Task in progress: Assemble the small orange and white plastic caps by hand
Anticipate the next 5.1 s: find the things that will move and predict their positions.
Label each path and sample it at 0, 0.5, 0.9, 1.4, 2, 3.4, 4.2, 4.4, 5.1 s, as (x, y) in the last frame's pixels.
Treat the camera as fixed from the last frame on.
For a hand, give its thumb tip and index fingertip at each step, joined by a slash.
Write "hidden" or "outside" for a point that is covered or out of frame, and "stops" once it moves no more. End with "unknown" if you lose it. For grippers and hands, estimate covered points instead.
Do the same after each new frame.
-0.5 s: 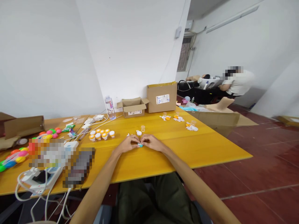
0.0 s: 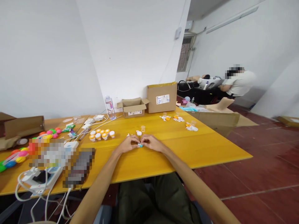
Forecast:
left hand: (140, 146)/(141, 146) (140, 146)/(141, 146) (140, 146)/(141, 146) (140, 146)/(140, 146) (140, 147)/(140, 146) (140, 145)/(139, 144) (131, 138)/(133, 136) (129, 137)/(131, 134) (131, 137)/(132, 138)
right hand: (140, 144)/(141, 146) (140, 144)/(141, 146) (140, 144)/(141, 146) (140, 144)/(140, 146) (141, 144)/(141, 146) (144, 137)/(141, 136) (145, 134)/(143, 135) stops

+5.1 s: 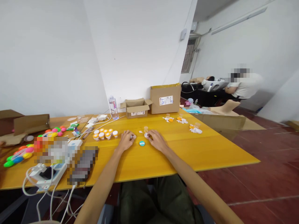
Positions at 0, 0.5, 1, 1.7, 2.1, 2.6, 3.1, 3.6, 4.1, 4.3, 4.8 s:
white round plastic cap: (146, 135) (146, 135) (145, 136) (143, 139) (144, 137) (143, 137) (142, 137) (142, 138) (142, 140) stops
left hand: (134, 137)/(135, 138) (134, 138)/(136, 138) (142, 147)/(141, 143) (141, 145)/(143, 141) (142, 142)/(143, 136) (142, 136)/(143, 137) (141, 136)/(143, 137) (142, 137)/(142, 139) (142, 139)/(142, 140) (142, 141)/(141, 141) (141, 143)/(141, 141)
right hand: (147, 137)/(146, 137) (146, 137)/(145, 138) (145, 135)/(146, 138) (142, 140)/(143, 141) (144, 137)/(145, 138) (144, 136)/(144, 138) (143, 136)/(144, 140) (142, 138)/(143, 140) (141, 140)/(142, 139) (141, 141)/(142, 139) (141, 143)/(141, 140)

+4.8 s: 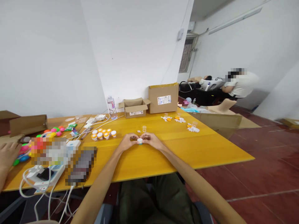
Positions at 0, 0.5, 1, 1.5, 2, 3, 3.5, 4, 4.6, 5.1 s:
left hand: (139, 142)/(140, 140) (140, 142)/(140, 141) (140, 143)/(139, 139) (132, 137)/(134, 134) (130, 140)/(134, 135) (130, 134)/(131, 132) (133, 130)/(131, 129) (135, 130)/(134, 127) (136, 131)/(135, 130) (137, 132)/(135, 131)
right hand: (140, 142)/(140, 140) (139, 143)/(140, 141) (140, 142)/(140, 139) (146, 135)/(143, 135) (142, 134)/(136, 132) (137, 131)/(137, 133) stops

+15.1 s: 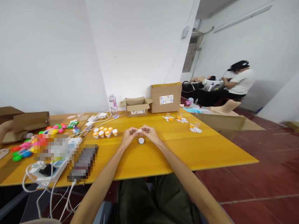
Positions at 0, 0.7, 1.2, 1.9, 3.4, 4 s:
white round plastic cap: (141, 141) (139, 138) (140, 139) (140, 139) (137, 135) (139, 132)
left hand: (140, 132)/(138, 132) (141, 141)/(141, 138) (141, 141)/(139, 139) (141, 141)/(139, 140) (138, 138)/(138, 133) (139, 135)/(138, 130)
right hand: (138, 132)/(139, 131) (140, 135)/(140, 135) (138, 136)/(136, 137) (138, 136)/(136, 138) (140, 132)/(138, 131) (139, 134)/(137, 132)

